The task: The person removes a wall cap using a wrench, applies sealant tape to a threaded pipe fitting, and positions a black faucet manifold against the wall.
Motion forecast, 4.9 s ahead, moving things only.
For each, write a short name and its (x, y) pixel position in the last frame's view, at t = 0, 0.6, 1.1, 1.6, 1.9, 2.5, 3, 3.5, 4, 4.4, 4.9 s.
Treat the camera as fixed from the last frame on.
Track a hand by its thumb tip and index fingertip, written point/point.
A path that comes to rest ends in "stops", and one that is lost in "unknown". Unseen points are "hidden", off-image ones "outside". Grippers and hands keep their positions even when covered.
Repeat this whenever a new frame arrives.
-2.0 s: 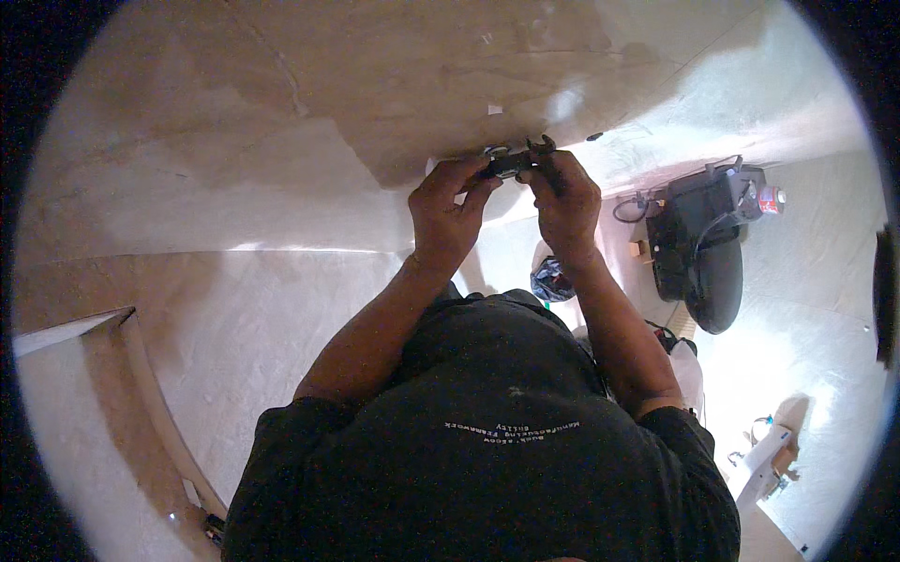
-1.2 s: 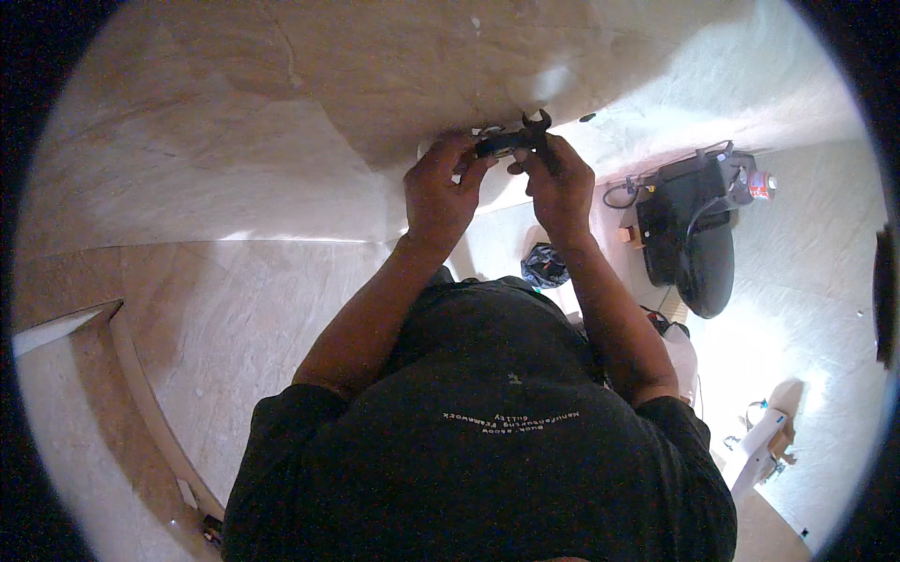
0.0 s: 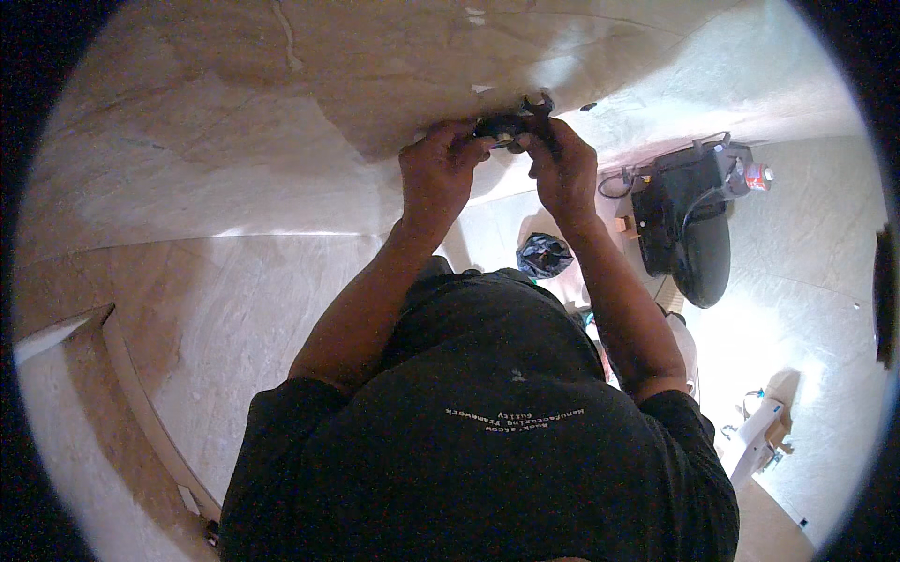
round black cover flange: (499, 131) (500, 130) (501, 133) (497, 128) (491, 121) (486, 119) (488, 120) (491, 123) (491, 129) (495, 132) (497, 136)
left hand: (486, 143)/(477, 128) (487, 143)/(477, 131) (487, 145)/(480, 139) (478, 143)/(464, 130) (492, 145)/(471, 125) (460, 114)/(466, 120) (472, 108)/(484, 113) (472, 115)/(481, 118) (465, 130)/(476, 131) (471, 137)/(484, 139) (474, 137)/(485, 138)
right hand: (525, 137)/(525, 125) (526, 130)/(524, 126) (529, 132)/(529, 127) (522, 132)/(522, 113) (517, 135)/(525, 116) (514, 128)/(518, 126) (514, 116)/(510, 118) (511, 126)/(509, 124) (510, 137)/(510, 127) (513, 141)/(513, 122) (518, 143)/(517, 127)

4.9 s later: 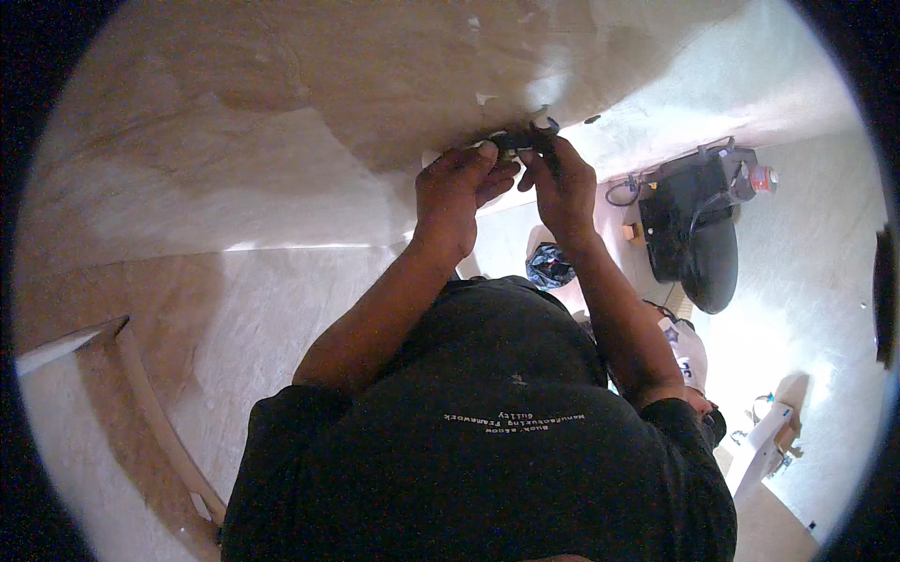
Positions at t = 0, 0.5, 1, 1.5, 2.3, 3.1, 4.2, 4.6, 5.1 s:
left hand: (486, 146)/(496, 147) (489, 142)/(506, 144) (492, 150)/(510, 148) (501, 163)/(493, 138) (491, 158)/(483, 144) (486, 161)/(477, 146) stops
right hand: (528, 152)/(527, 136) (529, 145)/(528, 146) (537, 141)/(520, 149) (533, 149)/(526, 150) (531, 142)/(518, 152) (528, 140)/(517, 154) (521, 138)/(514, 142) (511, 135)/(508, 142) (508, 140)/(508, 143)

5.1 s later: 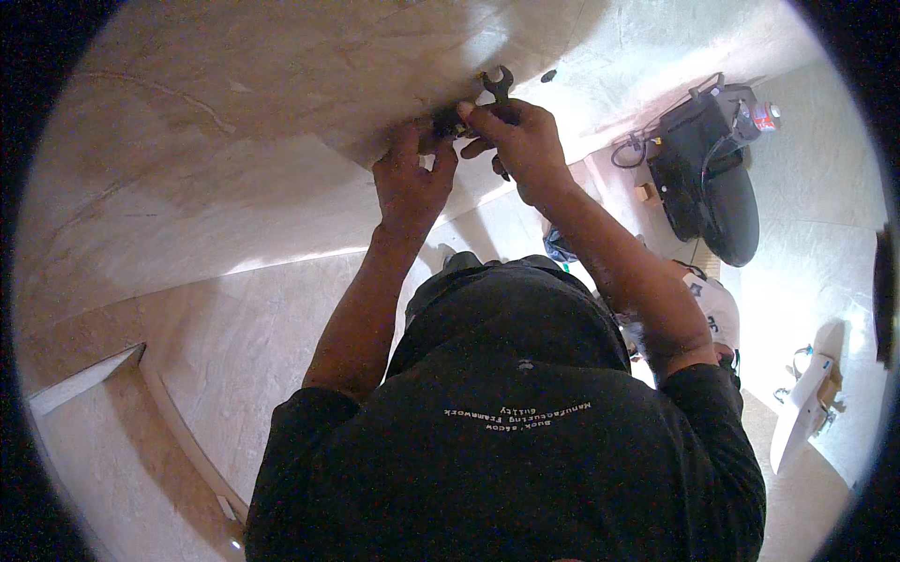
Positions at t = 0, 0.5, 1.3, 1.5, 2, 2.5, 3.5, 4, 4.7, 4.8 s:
black open-end wrench: (505, 119) (503, 124) (508, 130) (509, 137) (510, 216) (561, 339) (545, 366) (535, 266) (487, 132) (485, 132)
left hand: (446, 142)/(433, 127) (447, 142)/(433, 122) (441, 141)/(427, 127) (442, 140)/(428, 130) (436, 135)/(418, 122) (438, 119)/(465, 74) (427, 130)/(473, 98) (430, 127)/(439, 99) (437, 119)/(445, 96) (436, 119)/(444, 96)
right hand: (463, 116)/(470, 120) (464, 113)/(470, 122) (480, 110)/(472, 123) (491, 112)/(479, 128) (500, 202)/(493, 205) (556, 323)/(551, 325) (542, 357)/(538, 356) (523, 254)/(520, 254) (463, 123)/(459, 115) (463, 122)/(459, 112)

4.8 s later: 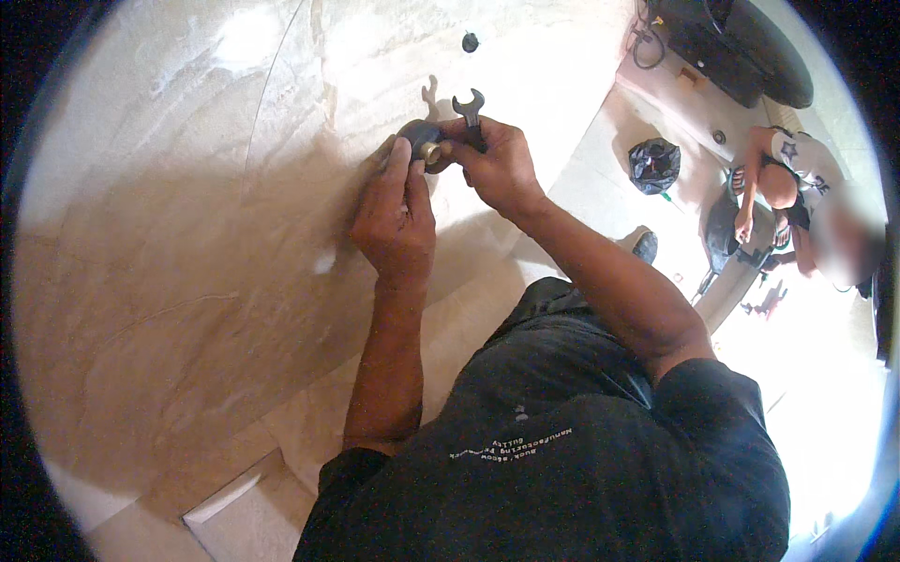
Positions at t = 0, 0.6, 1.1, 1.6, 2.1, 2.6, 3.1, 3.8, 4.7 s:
black open-end wrench: (475, 138) (472, 131) (490, 120) (478, 121) (507, 129) (682, 243) (729, 272) (722, 278) (714, 260)
round black cover flange: (420, 143) (423, 141) (430, 123) (430, 135) (429, 135) (422, 140) (426, 132) stops
left hand: (415, 163)/(404, 140) (415, 159)/(403, 133) (435, 159)/(447, 160) (427, 150)/(460, 139) (414, 148)/(456, 139) (421, 132)/(460, 128) (417, 135)/(439, 128) (396, 144)/(456, 141) (416, 147)/(455, 145)
right hand: (447, 144)/(439, 135) (441, 143)/(439, 127) (458, 108)/(466, 110) (446, 112)/(458, 118) (476, 108)/(490, 124) (673, 235)/(678, 244) (720, 265)/(720, 273) (709, 279)/(711, 277) (700, 266)/(701, 265)

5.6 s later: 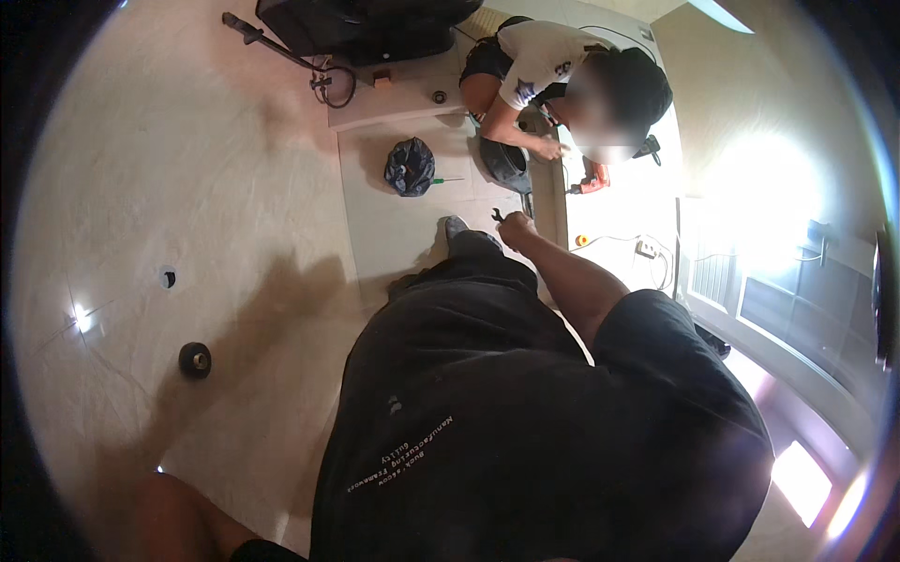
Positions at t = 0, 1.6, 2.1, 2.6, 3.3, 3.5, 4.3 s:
black open-end wrench: (508, 229) (498, 220) (473, 205) (511, 221) (496, 230) (489, 229) (497, 215)
right hand: (503, 225)/(507, 235) (493, 224)/(499, 224) (461, 201)/(462, 203) (493, 215)/(497, 223) (486, 235)/(491, 236) (481, 231)/(483, 234) (485, 222)/(490, 219)

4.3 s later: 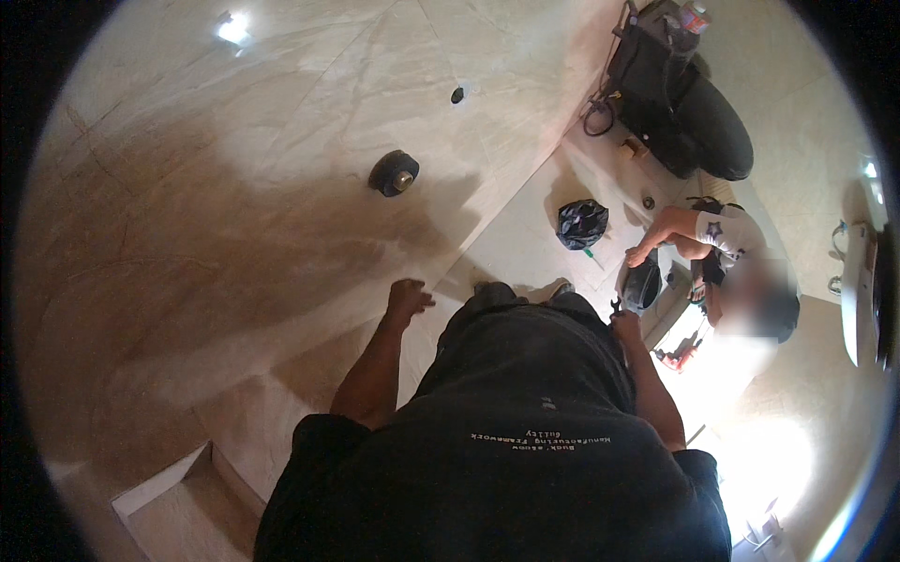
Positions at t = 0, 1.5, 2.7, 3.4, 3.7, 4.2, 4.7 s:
black open-end wrench: (620, 320) (455, 172) (453, 167) (454, 154) (456, 147) (453, 155) (454, 166)
round black cover flange: (394, 173) (406, 172) (407, 169) (409, 164) (409, 158) (410, 162) (406, 167)
left hand: (427, 286)/(426, 283) (399, 177)/(421, 174) (389, 169)/(421, 166) (394, 165)/(424, 160) (404, 166)/(429, 160) (403, 169)/(429, 171) (403, 180)/(425, 184)
right hand: (609, 317)/(613, 318) (425, 153)/(428, 171) (416, 150)/(423, 166) (414, 143)/(424, 157) (414, 136)/(426, 152) (416, 134)/(424, 153) (406, 164)/(427, 162)

